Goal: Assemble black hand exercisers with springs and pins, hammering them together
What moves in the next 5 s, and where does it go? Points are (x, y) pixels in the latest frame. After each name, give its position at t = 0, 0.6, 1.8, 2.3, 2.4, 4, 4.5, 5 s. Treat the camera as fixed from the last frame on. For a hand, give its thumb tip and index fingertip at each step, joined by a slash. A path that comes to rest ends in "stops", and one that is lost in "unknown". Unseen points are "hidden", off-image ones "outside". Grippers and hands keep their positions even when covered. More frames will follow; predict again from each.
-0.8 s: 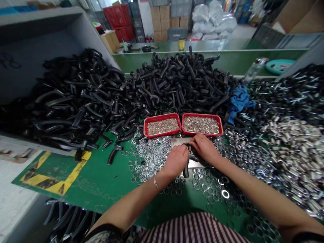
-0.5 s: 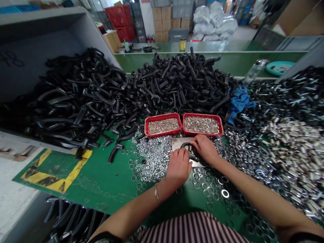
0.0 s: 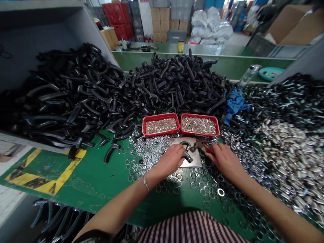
hammer with wooden handle: (212, 153) (217, 151) (249, 164) stops
red-handled screwdriver: hidden hidden (212, 146) (196, 135) (194, 137) (210, 145) stops
left hand: (185, 158)/(187, 150) (186, 156)/(188, 147) (183, 156)/(182, 146) (183, 156)/(181, 145) (183, 156)/(181, 145) outside outside (155, 125)/(155, 126)
right hand: (205, 152)/(208, 150) (210, 151)/(209, 149) (211, 149)/(215, 148) (194, 136)/(195, 135) (191, 137)/(193, 136) (216, 142)/(215, 141) (204, 152)/(201, 152) (166, 125)/(167, 126)

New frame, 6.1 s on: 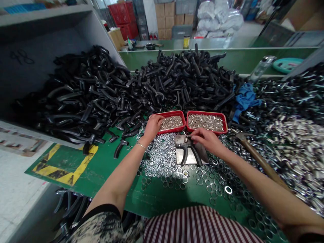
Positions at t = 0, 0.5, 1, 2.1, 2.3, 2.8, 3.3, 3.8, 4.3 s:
hammer with wooden handle: (261, 160) (261, 160) (261, 160) (245, 155) (223, 155) (217, 156) (226, 163) (227, 163) (225, 151)
left hand: (162, 120)/(165, 120) (161, 125)/(161, 124) (186, 145)/(186, 145) (163, 123)/(163, 125) (163, 123)/(162, 125) (164, 120)/(165, 121) (186, 134)/(187, 136) (187, 135)/(187, 136) (188, 140)/(186, 138)
right hand: (193, 136)/(192, 136) (190, 145)/(189, 146) (191, 147)/(189, 148) (237, 156)/(237, 156) (215, 155)/(212, 154) (209, 156)/(211, 160) (218, 157)/(219, 165) (219, 156)/(219, 163) (218, 148)/(218, 154)

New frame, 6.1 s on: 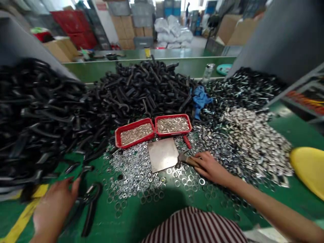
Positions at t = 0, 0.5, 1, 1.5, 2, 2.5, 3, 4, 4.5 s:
black exerciser lever handle: hidden (63, 169) (120, 159) (125, 163) (162, 159) (161, 158) (161, 158) (161, 158) (168, 158)
silver spring sleeve: hidden hidden hidden (172, 153) (174, 157) (172, 155) (171, 151) (171, 142) (172, 146)
left hand: (83, 185)/(78, 187) (68, 165)/(68, 168) (117, 167)/(122, 163) (134, 156)/(134, 156) (170, 154)/(170, 156) (169, 154)/(169, 156) (166, 158)/(166, 154) (170, 147)/(170, 146) (177, 158)/(176, 153)

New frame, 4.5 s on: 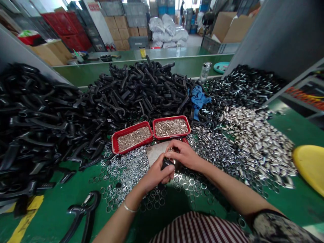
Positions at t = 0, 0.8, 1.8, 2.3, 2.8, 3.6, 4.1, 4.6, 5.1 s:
black exerciser lever handle: (166, 164) (154, 158) (158, 159) (155, 159) (158, 161) (155, 158) (157, 158) (160, 156) (159, 162)
silver spring sleeve: (170, 151) (144, 144) (153, 155) (143, 148) (145, 148) (150, 144) (151, 149) (152, 150) (152, 154)
adjusting screw with black knob: hidden hidden hidden (219, 132) (185, 141) (161, 151) (158, 154) (162, 155) (161, 159)
left hand: (175, 164)/(174, 158) (151, 143)/(151, 146) (159, 152)/(161, 152) (150, 144)/(153, 147) (151, 145)/(153, 148) (155, 145)/(156, 147) (154, 147)/(156, 148) (156, 150)/(158, 150) (155, 151)/(157, 152)
right hand: (165, 154)/(166, 153) (190, 137)/(189, 138) (161, 159)/(161, 158) (220, 132)/(221, 132) (193, 137)/(193, 135) (162, 150)/(165, 153) (159, 155)/(161, 162) (161, 158)/(165, 164) (159, 160)/(161, 165)

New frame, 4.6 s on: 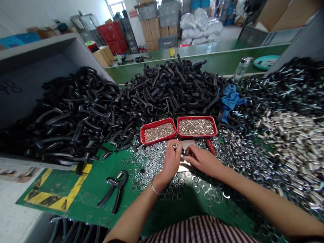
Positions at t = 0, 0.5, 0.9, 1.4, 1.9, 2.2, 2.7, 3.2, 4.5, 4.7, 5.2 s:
hammer with wooden handle: hidden hidden hidden (224, 182) (228, 178) (233, 176) (229, 180) (224, 170) (238, 171) stops
black exerciser lever handle: (182, 153) (181, 159) (181, 162) (184, 160) (181, 155) (181, 155) (183, 155) (184, 156) (194, 155) (192, 161) (198, 161)
silver spring sleeve: (175, 146) (175, 150) (175, 153) (188, 149) (190, 150) (190, 150) (190, 150) (190, 150) (199, 148) (199, 145) (199, 144)
adjusting screw with black knob: (186, 153) (184, 156) (183, 160) hidden hidden hidden hidden hidden hidden hidden hidden
left hand: (180, 146)/(182, 147) (180, 147)/(181, 149) (181, 152)/(182, 155) (191, 152)/(189, 152) (185, 127)/(185, 130) (185, 128)/(186, 131) (183, 142)/(183, 145) (183, 147)/(183, 150) (167, 121)/(171, 118) (170, 114)/(173, 115) (177, 107)/(174, 106)
right hand: (185, 155)/(187, 162) (183, 157)/(183, 162) (184, 161)/(183, 173) (202, 167)/(201, 167) (220, 176)/(219, 174) (220, 171)/(220, 168) (218, 169)/(216, 168) (213, 159)/(209, 155) (198, 150)/(194, 147) (199, 144)/(195, 147) (199, 142)/(201, 147)

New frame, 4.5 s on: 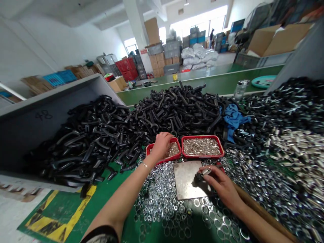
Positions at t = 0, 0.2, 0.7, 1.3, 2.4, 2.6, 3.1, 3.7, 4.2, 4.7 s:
black exerciser lever handle: (201, 180) (200, 186) (206, 186) (201, 195) (207, 215) (197, 204) (190, 186) stops
black hooked exerciser handle: hidden hidden (176, 125) (187, 186) (194, 195) (189, 186) (184, 175) stops
silver spring sleeve: (206, 172) (206, 168) (206, 167) (198, 172) (205, 190) (200, 182) (193, 173) stops
left hand: (172, 142)/(176, 139) (175, 134)/(178, 135) (181, 128)/(178, 128) (189, 170)/(193, 174) (200, 194)/(198, 185) (196, 183)/(194, 176) (191, 148)/(190, 149) (192, 148)/(190, 149) (190, 153)/(191, 154) (185, 173)/(185, 175)
right hand: (205, 175)/(201, 171) (206, 168)/(202, 170) (206, 165)/(208, 170) (198, 173)/(202, 177) (200, 192)/(198, 194) (196, 183)/(195, 183) (195, 149)/(197, 149) (199, 145)/(197, 144) (196, 167)/(197, 170) (194, 166)/(194, 168)

